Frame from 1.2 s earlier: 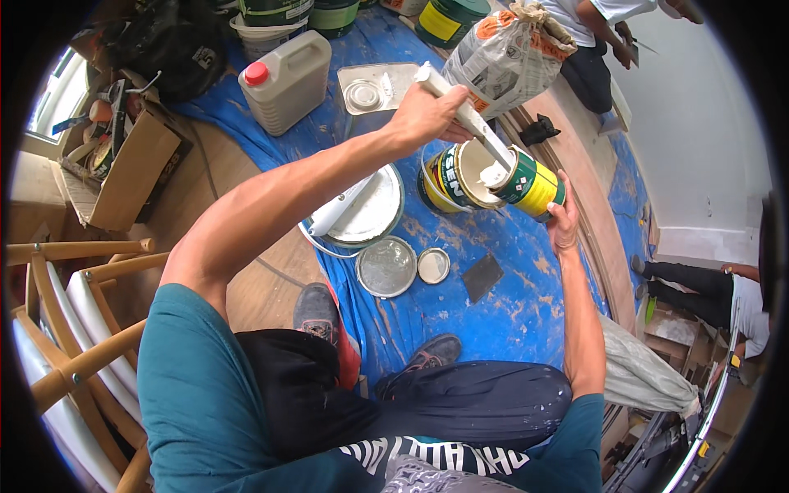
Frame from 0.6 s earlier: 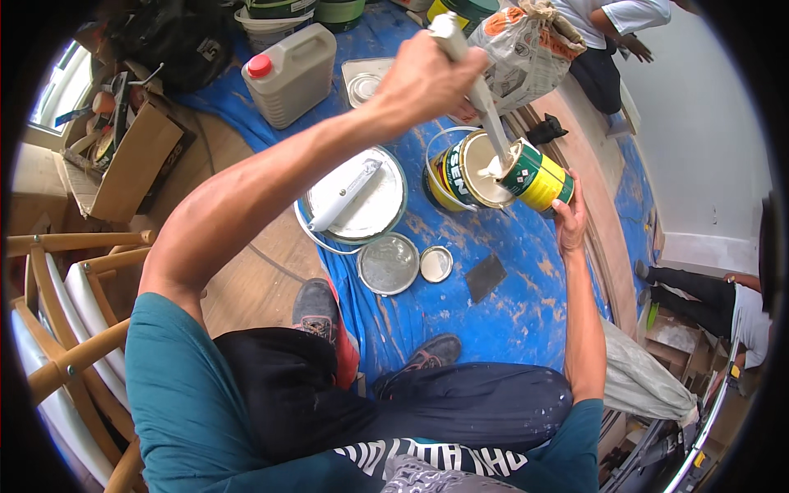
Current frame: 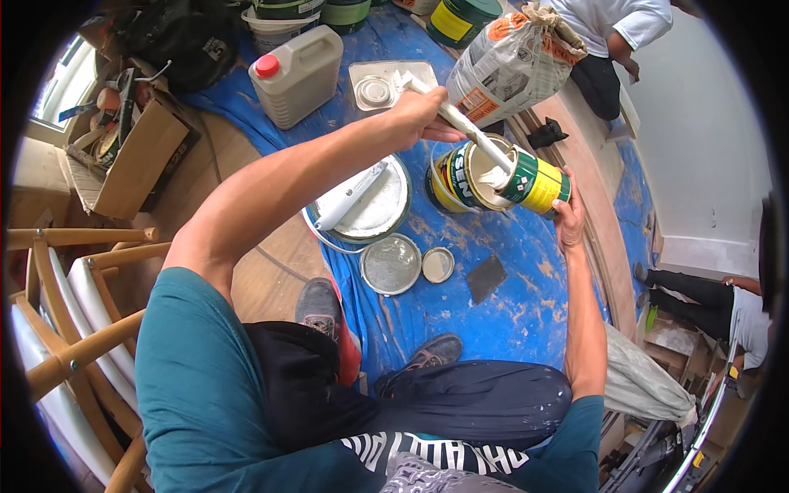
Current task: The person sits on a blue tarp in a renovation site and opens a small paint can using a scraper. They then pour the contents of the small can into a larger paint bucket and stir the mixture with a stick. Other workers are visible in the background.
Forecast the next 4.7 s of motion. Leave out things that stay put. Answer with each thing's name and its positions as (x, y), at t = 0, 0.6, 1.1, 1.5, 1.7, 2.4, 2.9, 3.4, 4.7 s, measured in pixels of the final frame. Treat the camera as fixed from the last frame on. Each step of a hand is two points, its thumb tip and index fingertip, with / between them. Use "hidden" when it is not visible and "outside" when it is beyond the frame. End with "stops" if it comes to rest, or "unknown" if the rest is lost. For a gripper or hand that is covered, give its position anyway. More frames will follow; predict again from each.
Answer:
paint-covered stirring stick: (459, 120) (487, 95) (487, 92) (487, 96) (496, 93) (466, 126) (487, 98) (484, 87) (473, 131)
left hand: (448, 93)/(452, 115) (495, 71)/(482, 88) (478, 21)/(472, 47) (488, 20)/(473, 42) (495, 20)/(480, 39) (459, 97)/(470, 117) (494, 73)/(475, 92) (505, 27)/(482, 42) (477, 107)/(479, 119)

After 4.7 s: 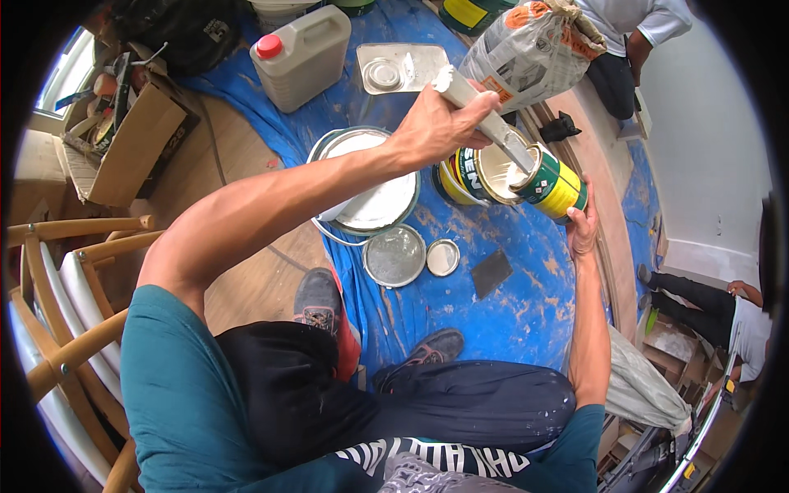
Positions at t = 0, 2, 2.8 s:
paint-covered stirring stick: (488, 121) (520, 91) (460, 127)
left hand: (494, 96)/(495, 109) (552, 53)/(527, 49) (441, 105)/(450, 119)

